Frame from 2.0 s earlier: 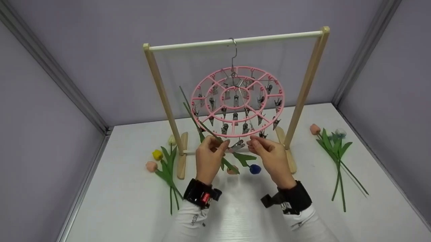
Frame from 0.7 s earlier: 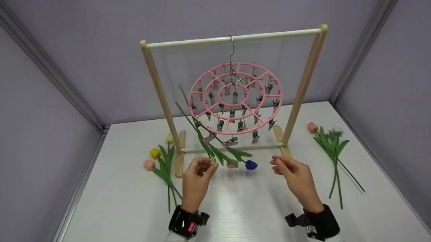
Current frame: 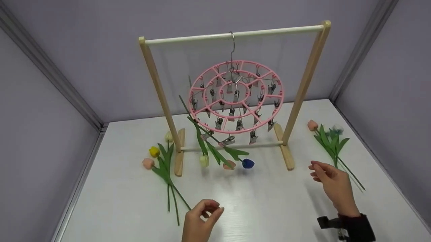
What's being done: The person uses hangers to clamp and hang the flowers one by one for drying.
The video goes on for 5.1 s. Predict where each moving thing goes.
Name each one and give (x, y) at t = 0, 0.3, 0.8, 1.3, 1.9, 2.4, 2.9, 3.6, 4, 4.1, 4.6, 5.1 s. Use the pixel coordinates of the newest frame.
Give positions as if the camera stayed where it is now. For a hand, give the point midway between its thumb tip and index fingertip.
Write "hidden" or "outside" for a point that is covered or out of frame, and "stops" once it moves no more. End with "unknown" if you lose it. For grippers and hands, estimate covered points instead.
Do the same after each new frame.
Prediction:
peach-pink tulip: (334, 153) (334, 153) (335, 153) (334, 149) (341, 139) (339, 158) (324, 180) (287, 199) (278, 197) (274, 197) (250, 182) (245, 189)
left hand: (222, 202) (239, 211) (249, 214) (254, 213) (239, 208) (238, 208) (244, 209) (262, 200) (265, 198) (263, 195) (247, 183) (242, 182)
right hand: (311, 162) (332, 153) (338, 154) (337, 156) (347, 146) (348, 162) (335, 184) (290, 193) (278, 187) (273, 188) (260, 191) (245, 196)

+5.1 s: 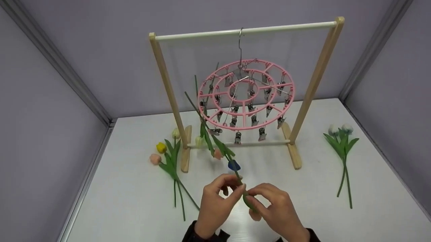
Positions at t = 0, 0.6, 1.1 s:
peach-pink tulip: (242, 186) (228, 172) (219, 159)
left hand: (243, 180) (230, 167) (221, 156)
right hand: (246, 195) (240, 142) (230, 136)

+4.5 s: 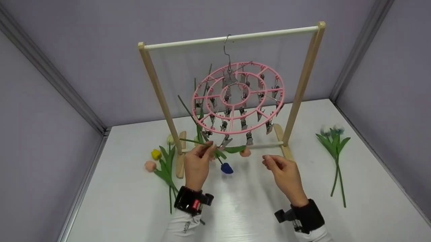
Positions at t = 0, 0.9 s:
left hand: (216, 143) (206, 165)
right hand: (264, 155) (294, 161)

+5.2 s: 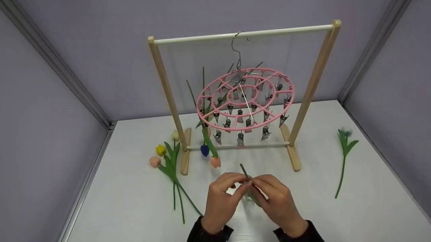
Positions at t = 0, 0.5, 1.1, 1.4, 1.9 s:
white tulip: (250, 182) (228, 171) (214, 168) (210, 166) (208, 157)
left hand: (250, 178) (229, 167) (214, 163) (210, 162) (208, 151)
right hand: (249, 182) (233, 165) (214, 132) (208, 132) (214, 138)

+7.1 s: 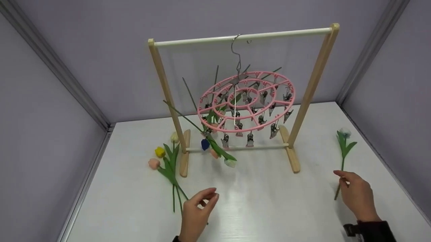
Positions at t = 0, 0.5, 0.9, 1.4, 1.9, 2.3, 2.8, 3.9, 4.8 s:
light blue and white tulip: (343, 163) (343, 161) (342, 162) (336, 165) (323, 162) (294, 176) (271, 182) (242, 180) (226, 178)
left hand: (218, 189) (242, 212) (241, 210) (241, 210) (241, 202) (247, 197) (249, 182) (231, 173) (224, 169)
right hand: (336, 174) (340, 171) (339, 171) (330, 167) (319, 160) (293, 174) (272, 180) (258, 184) (239, 190)

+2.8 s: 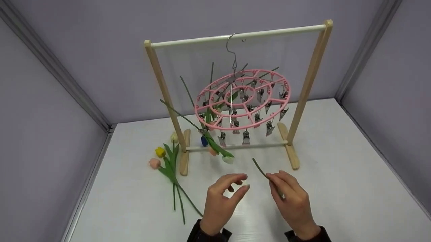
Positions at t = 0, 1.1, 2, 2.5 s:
light blue and white tulip: (269, 179) (240, 178) (224, 176) (216, 160)
left hand: (247, 179) (228, 171) (222, 167) (217, 154)
right hand: (269, 177) (256, 181) (238, 188) (223, 140)

